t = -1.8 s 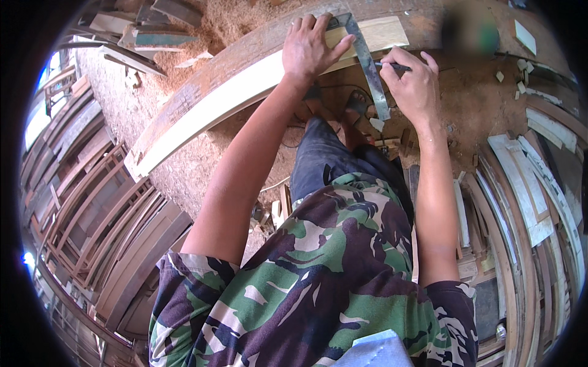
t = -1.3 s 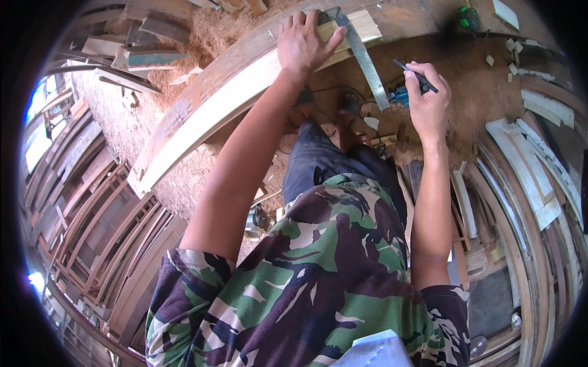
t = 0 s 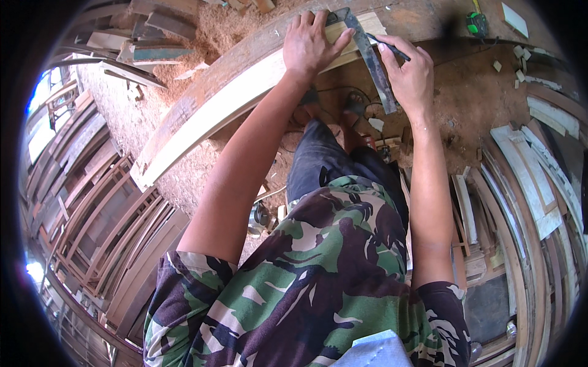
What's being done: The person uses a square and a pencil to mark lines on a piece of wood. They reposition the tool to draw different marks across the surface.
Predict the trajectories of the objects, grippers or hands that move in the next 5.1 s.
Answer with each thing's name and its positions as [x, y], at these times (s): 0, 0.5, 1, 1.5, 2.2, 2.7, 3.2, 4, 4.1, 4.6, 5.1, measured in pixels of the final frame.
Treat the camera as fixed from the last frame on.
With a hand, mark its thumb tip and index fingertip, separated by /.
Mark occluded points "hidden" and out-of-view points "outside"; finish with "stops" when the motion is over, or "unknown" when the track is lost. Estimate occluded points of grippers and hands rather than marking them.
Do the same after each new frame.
metal try square: hidden [371, 55] [373, 54] [373, 52] [374, 71] [402, 29] [406, 32] [350, 59] [329, 62] [324, 78] [319, 77]
black pencil: [390, 48] [411, 64] [421, 65] [384, 27] hidden hidden hidden [384, 47] [366, 47] [389, 59] [393, 53]
long pale wooden plank: [237, 92] [237, 92] [237, 92] [237, 92] [237, 92] [239, 95] [233, 100] [255, 89] stops
right hand: [382, 48]/[380, 39] [405, 63]/[403, 55] [413, 62]/[413, 53] [378, 27]/[376, 21] [369, 91]/[380, 77] [400, 45]/[396, 37] [396, 45]/[396, 43] [348, 74]/[370, 49] [329, 81]/[355, 50] [362, 68]/[378, 40] [358, 62]/[386, 38]

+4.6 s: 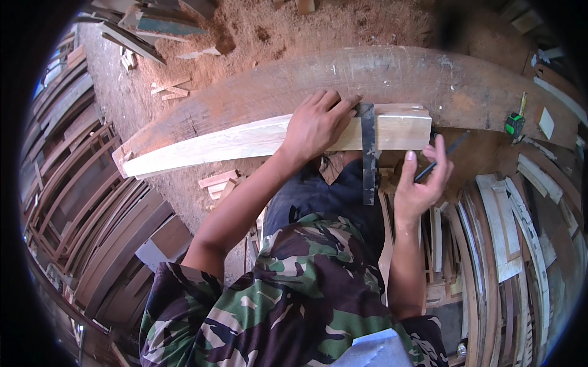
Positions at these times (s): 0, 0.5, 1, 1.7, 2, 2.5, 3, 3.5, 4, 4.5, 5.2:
metal try square: [368, 142] [366, 141] [373, 136] [379, 132] [380, 133] [380, 135] [382, 134] [385, 135] [384, 135] [404, 135] [405, 135]
black pencil: [440, 159] [442, 144] [445, 144] [410, 154] [406, 152] [405, 159] [413, 153] [410, 152] [410, 163] [433, 154] [429, 150]
left hand: [350, 116]/[358, 97] [350, 119]/[356, 91] [356, 116]/[360, 88] [364, 120]/[371, 92] [365, 120]/[371, 92] [365, 119]/[371, 93] [360, 118]/[370, 90] [362, 117]/[373, 93] [363, 117]/[372, 93] [382, 116]/[392, 91] [383, 115]/[393, 93]
right hand: [411, 153]/[438, 136] [405, 138]/[440, 125] [411, 136]/[446, 126] [406, 151]/[408, 139] [399, 150]/[404, 137] [398, 152]/[399, 143] [406, 150]/[408, 139] [403, 149]/[407, 136] [405, 156]/[403, 149] [429, 151]/[432, 138] [421, 148]/[424, 136]

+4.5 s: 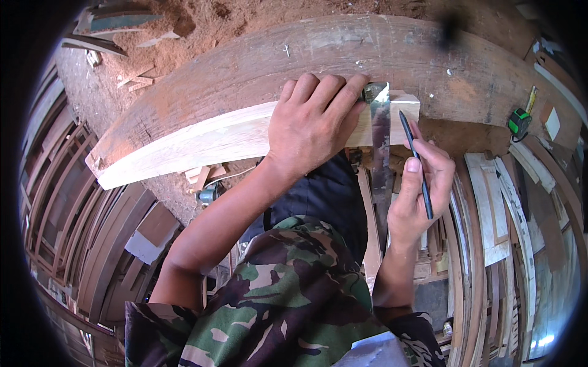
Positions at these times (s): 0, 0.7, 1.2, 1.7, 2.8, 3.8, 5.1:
metal try square: [381, 133] [380, 132] [381, 131] [379, 129] [385, 123] [362, 88] [372, 92]
black pencil: [418, 163] [412, 156] [410, 156] [411, 167] [431, 164] [415, 154] [426, 163]
left hand: [353, 106]/[367, 75] [353, 105]/[367, 76] [355, 103]/[368, 76] [361, 103]/[365, 77] [338, 101]/[350, 73] [331, 162]/[366, 151] [344, 162]/[374, 145]
right hand: [413, 159]/[418, 141] [402, 152]/[408, 137] [401, 153]/[405, 136] [402, 158]/[405, 146] [423, 157]/[427, 136] [394, 144]/[407, 129] [415, 150]/[419, 134]

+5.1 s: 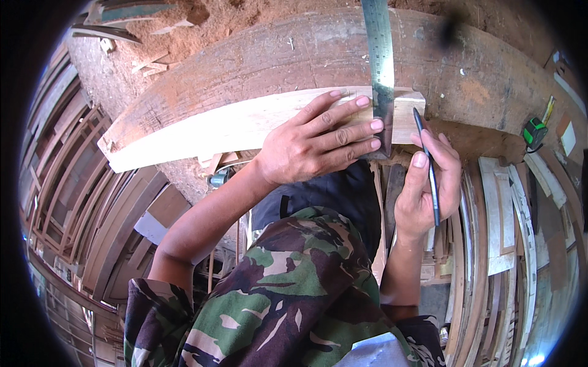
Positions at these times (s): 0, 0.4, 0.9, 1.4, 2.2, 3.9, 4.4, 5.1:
metal try square: [383, 87] [384, 88] [385, 89] [395, 89] [396, 86] [491, 78] stops
black pencil: [429, 165] [415, 159] [419, 176] [425, 165] [416, 198] hidden hidden hidden
long pale wooden plank: [259, 123] [259, 123] [259, 123] [259, 123] [259, 123] [184, 104] [160, 87] [152, 53]
left hand: [347, 157]/[378, 142] [349, 156]/[380, 143] [350, 155]/[383, 143] [360, 157]/[391, 142] [361, 155]/[390, 138] [173, 89]/[176, 120] [153, 116]/[155, 100] [114, 127]/[123, 79]
right hand: [419, 151]/[424, 134] [403, 149]/[407, 137] [409, 157]/[413, 149] [416, 159]/[426, 138] [413, 185]/[415, 172] [435, 35]/[446, 43] [505, 83]/[504, 77] [552, 248]/[554, 242]

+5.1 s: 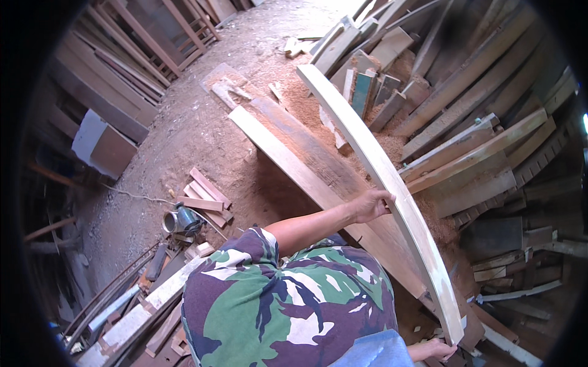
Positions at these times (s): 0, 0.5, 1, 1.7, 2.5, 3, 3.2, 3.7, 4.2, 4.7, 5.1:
metal try square: [444, 288] [444, 288] [444, 288] [444, 288] [444, 288] [444, 288] [441, 290] [448, 320] [424, 298] [419, 301] [419, 301]
black pencil: hidden hidden hidden hidden [438, 303] [429, 307] [425, 309] [413, 314] [386, 309] [394, 329] [400, 329]
long pale wooden plank: [395, 186] [426, 214] [442, 246] [477, 112] [424, 116] stops
left hand: [395, 194]/[402, 186] [423, 205]/[433, 199] [422, 225]/[418, 209] [476, 111]/[478, 103] [370, 227]/[382, 217] [352, 261]/[369, 253] [369, 278]/[385, 273] [420, 298]/[418, 296] [416, 265]/[415, 261] [412, 270]/[422, 267] [410, 270]/[423, 268]
right hand: [457, 344]/[456, 345] outside [511, 354]/[517, 341] [472, 333]/[482, 326] [432, 311]/[431, 307] [420, 285]/[412, 296] [415, 289]/[411, 292] [404, 302]/[410, 306] [389, 301]/[394, 300] [398, 321]/[401, 319] [403, 322]/[406, 319]

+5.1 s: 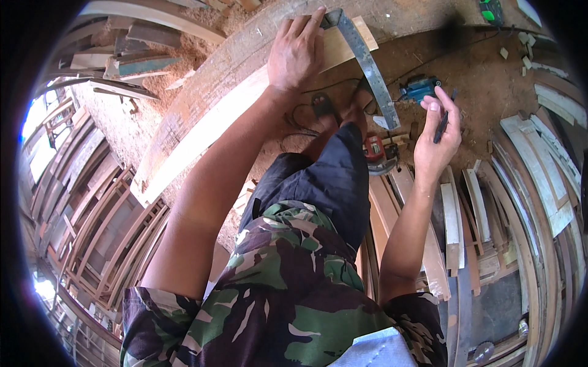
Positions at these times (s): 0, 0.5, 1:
black pencil: [444, 119] [451, 113] [381, 37]
left hand: [318, 37]/[321, 9] [331, 35]/[324, 11] [352, 44]/[325, 12]
right hand: [436, 102]/[437, 89] [441, 90]/[438, 75] [373, 35]/[371, 23]

